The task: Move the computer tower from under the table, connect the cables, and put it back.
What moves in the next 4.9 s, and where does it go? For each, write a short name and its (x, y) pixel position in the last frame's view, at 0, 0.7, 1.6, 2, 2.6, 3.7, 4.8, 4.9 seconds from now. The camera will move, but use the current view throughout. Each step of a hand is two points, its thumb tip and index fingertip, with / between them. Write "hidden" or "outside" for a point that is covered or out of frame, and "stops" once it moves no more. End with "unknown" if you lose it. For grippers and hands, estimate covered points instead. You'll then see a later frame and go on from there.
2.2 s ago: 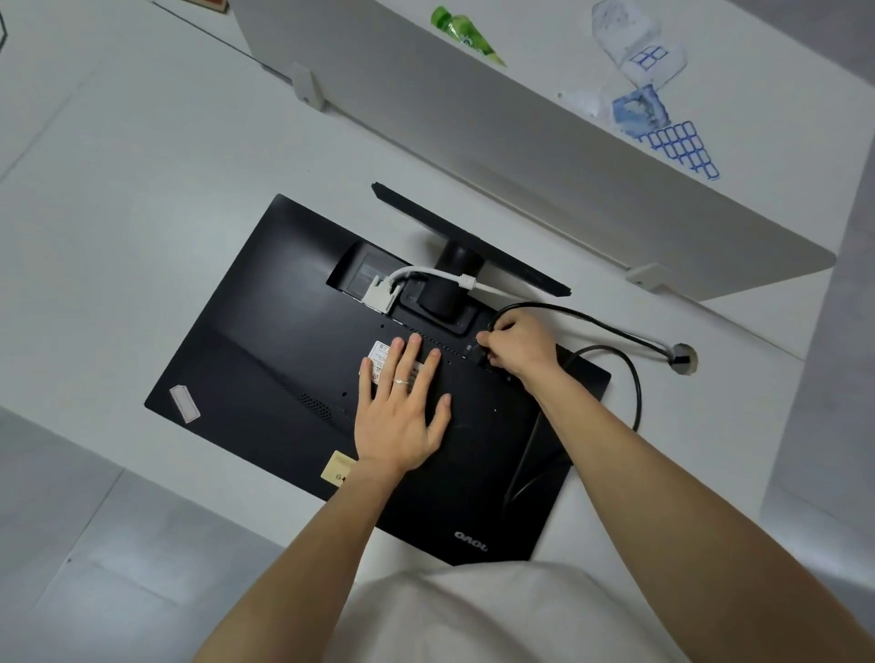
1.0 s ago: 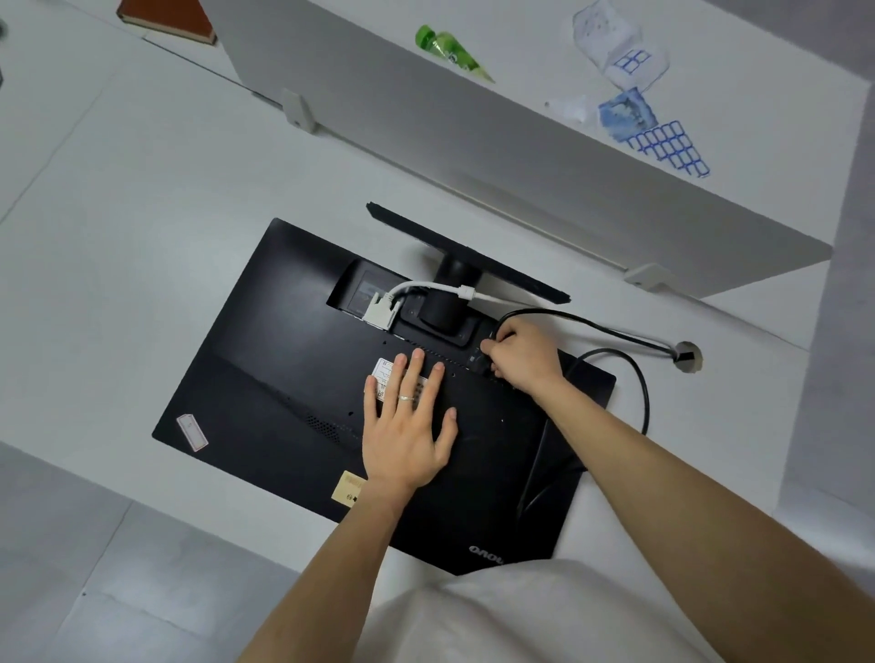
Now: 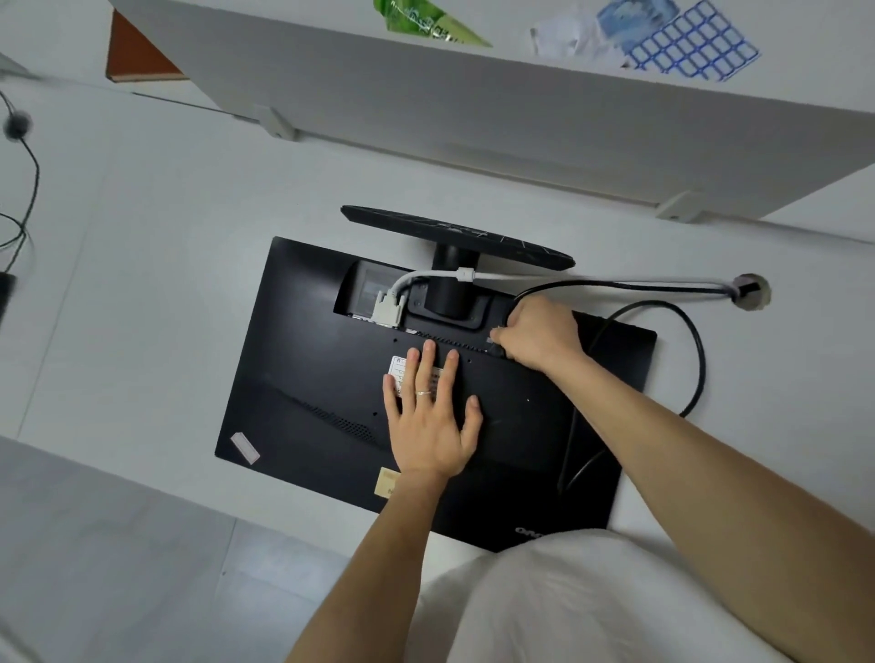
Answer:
black computer power cord: (701, 358) (701, 358) (701, 358) (625, 420) (580, 507) outside (417, 513) (415, 493)
left hand: (468, 396)/(446, 352) (470, 396)/(447, 352) (469, 397)/(448, 353) (565, 482)/(543, 465) (634, 618)/(613, 594) outside (421, 544)/(414, 533) (416, 531)/(410, 515)
right hand: (493, 332)/(508, 346) (485, 336)/(510, 337) (548, 417)/(528, 408) (582, 607)/(602, 576) outside outside (458, 541)/(468, 532) (459, 538)/(464, 533)

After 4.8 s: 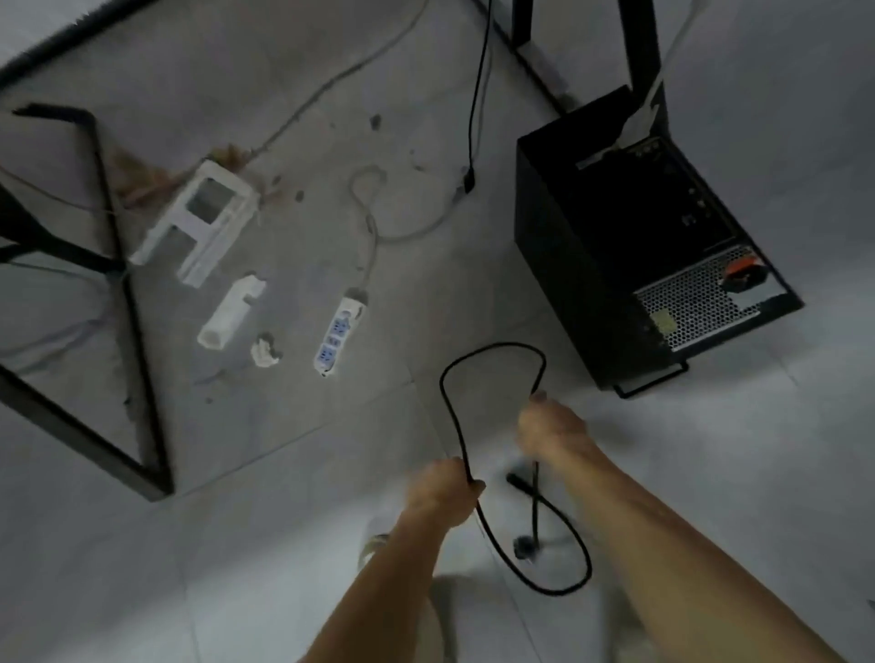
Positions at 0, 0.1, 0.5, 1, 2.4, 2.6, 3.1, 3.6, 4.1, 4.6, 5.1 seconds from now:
black monitor power cord: (479, 89) (479, 89) (479, 89) (479, 89) (439, 199) (440, 190) (455, 194) (467, 196) (462, 211) (448, 210) (445, 180)
black computer power cord: (472, 478) (454, 459) (451, 346) stops
white power strip with blue sockets: (338, 335) (338, 335) (338, 335) (338, 335) (338, 335) (338, 335) (388, 337) (422, 328) (421, 328) (422, 323) (419, 292)
left hand: (481, 479)/(461, 479) (466, 478)/(445, 468) (437, 356)/(431, 358) (446, 253)/(437, 234) (422, 324)/(418, 316) (401, 330)/(390, 317) (401, 349)/(377, 344) (438, 336)/(417, 327) (433, 332)/(419, 328) (412, 296)/(411, 321) (391, 276)/(398, 294)
right hand: (533, 424)/(540, 406) (539, 431)/(542, 423) (482, 336)/(485, 334) (476, 294)/(477, 264) (437, 306)/(422, 291) (417, 321)/(410, 311) (410, 302)/(419, 302) (423, 303)/(423, 302) (424, 311)/(425, 306) (420, 303)/(430, 290) (485, 335)/(477, 317)

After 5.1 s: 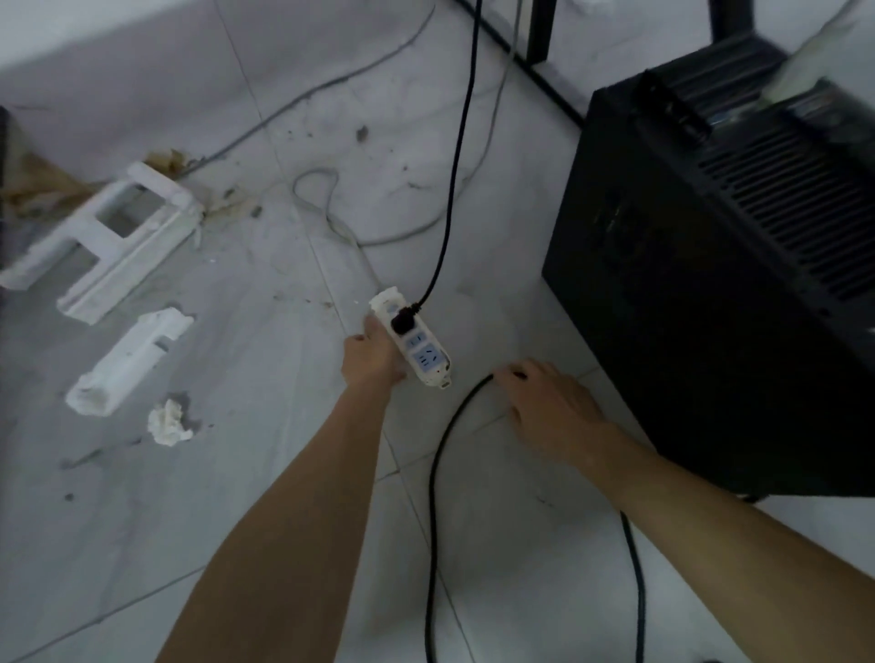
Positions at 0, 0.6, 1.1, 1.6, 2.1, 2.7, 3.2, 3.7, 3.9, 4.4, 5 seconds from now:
black computer power cord: (465, 403) (465, 403) (507, 423) (494, 410) outside (589, 437) (778, 469) (825, 457) (825, 436) outside outside
left hand: (373, 313)/(381, 341) (548, 537)/(540, 507) outside (573, 635)/(555, 617) (626, 437)/(651, 410) (772, 232)/(780, 195) outside outside outside outside outside
right hand: (514, 404)/(499, 377) (642, 532)/(634, 520) outside/(714, 652) (692, 634)/(673, 589) (635, 445)/(639, 390) (852, 240)/(853, 138) outside outside outside outside outside

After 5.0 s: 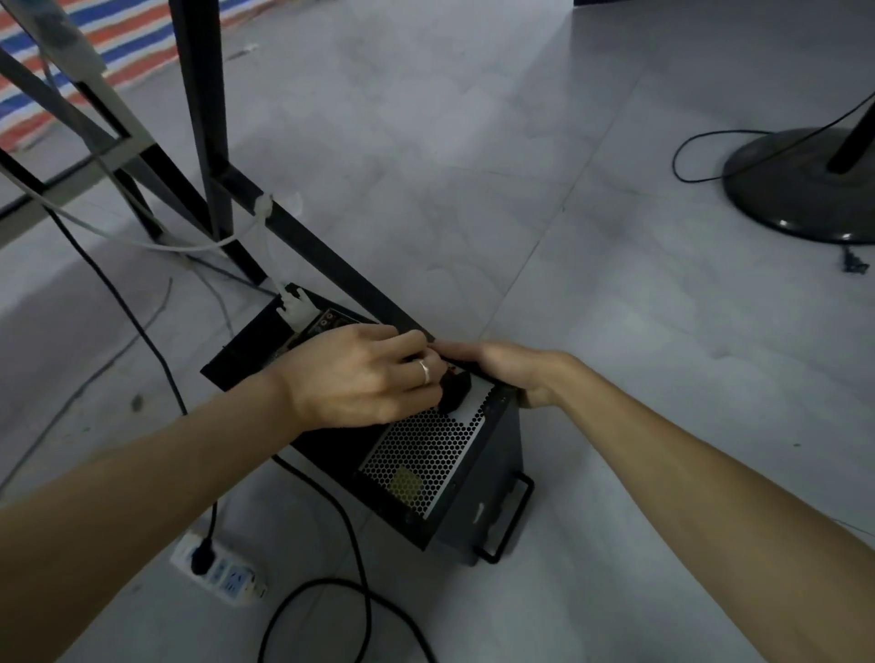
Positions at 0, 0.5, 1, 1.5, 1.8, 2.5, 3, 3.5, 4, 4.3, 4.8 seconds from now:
black computer power cord: (357, 554) (365, 563) (374, 542) (382, 545) (379, 551) (378, 568) (340, 641) (356, 619) (351, 662) outside (276, 576)
left hand: (415, 368)/(418, 385) (408, 359)/(441, 359) (428, 357)/(440, 366) (451, 363)/(444, 382) (453, 382)/(465, 366) (454, 377)/(466, 353) (321, 358)/(300, 291) outside outside outside (214, 657)/(223, 643)
right hand: (428, 350)/(428, 383) (489, 375)/(464, 359) (490, 373)/(463, 361) (490, 369)/(462, 360) (490, 370)/(464, 360) (495, 374)/(474, 361) (445, 461)/(441, 405) outside/(383, 641) (392, 662)/(420, 616) outside/(400, 635) (271, 652)/(290, 654)

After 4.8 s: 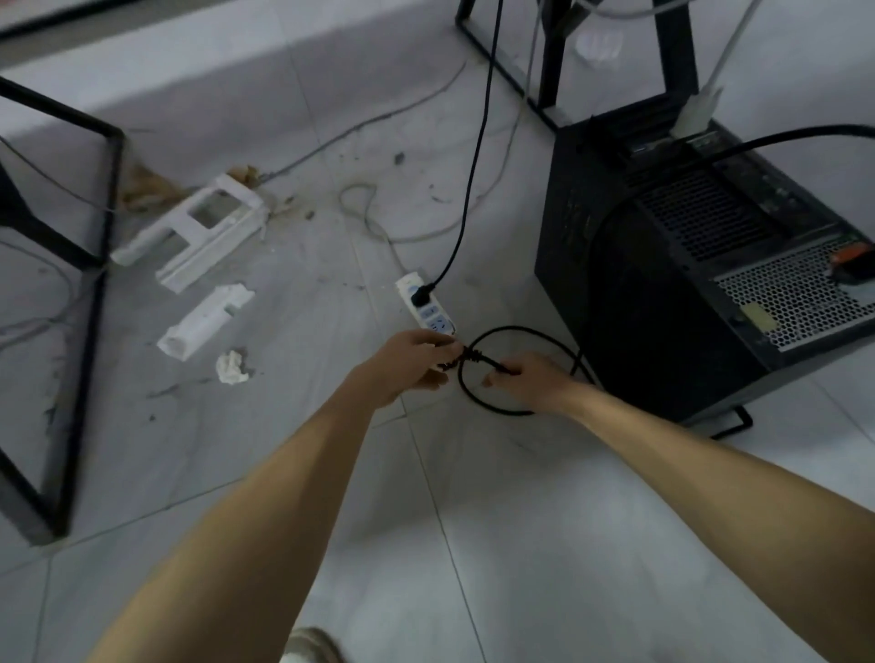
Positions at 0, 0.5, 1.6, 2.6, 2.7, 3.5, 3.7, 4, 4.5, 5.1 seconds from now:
black computer power cord: (526, 329) (520, 325) (494, 301) (491, 292) (491, 291) (498, 282) (499, 279) (508, 284) (508, 286) (515, 290)
white power strip with blue sockets: (427, 306) (427, 306) (427, 306) (423, 317) (424, 317) (420, 315) (420, 315) (422, 314) (423, 316) (396, 330)
left hand: (461, 350)/(459, 348) (466, 335)/(452, 328) (392, 377)/(388, 383) (420, 344)/(414, 328) (420, 345)/(414, 329) (417, 308)/(415, 327) (413, 313)/(411, 329) (412, 314)/(411, 330) (413, 317)/(405, 333) (399, 352)/(397, 331)
right hand: (485, 379)/(489, 391) (486, 335)/(478, 357) (426, 344)/(425, 351) (442, 321)/(442, 326) (439, 320)/(441, 325) (420, 325)/(452, 333) (419, 325)/(448, 333) (422, 323)/(448, 339) (423, 325)/(449, 343) (426, 342)/(453, 330)

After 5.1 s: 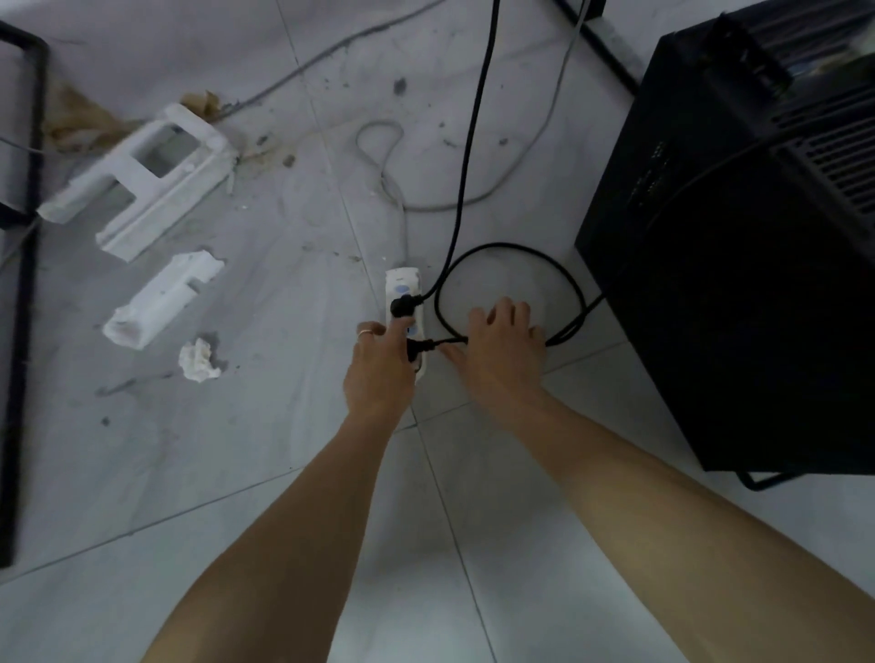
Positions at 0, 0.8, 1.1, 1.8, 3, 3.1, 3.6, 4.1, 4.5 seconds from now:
black computer power cord: (561, 273) (560, 262) (560, 262) (649, 193) (787, 314) (795, 313) hidden hidden hidden
white power strip with blue sockets: (405, 321) (398, 323) (420, 312) stops
left hand: (408, 349)/(405, 322) (418, 362)/(408, 346) (472, 356)/(452, 355) outside outside outside unknown
right hand: (444, 339)/(477, 323) (524, 403)/(525, 398) (574, 394)/(569, 383) outside outside outside unknown

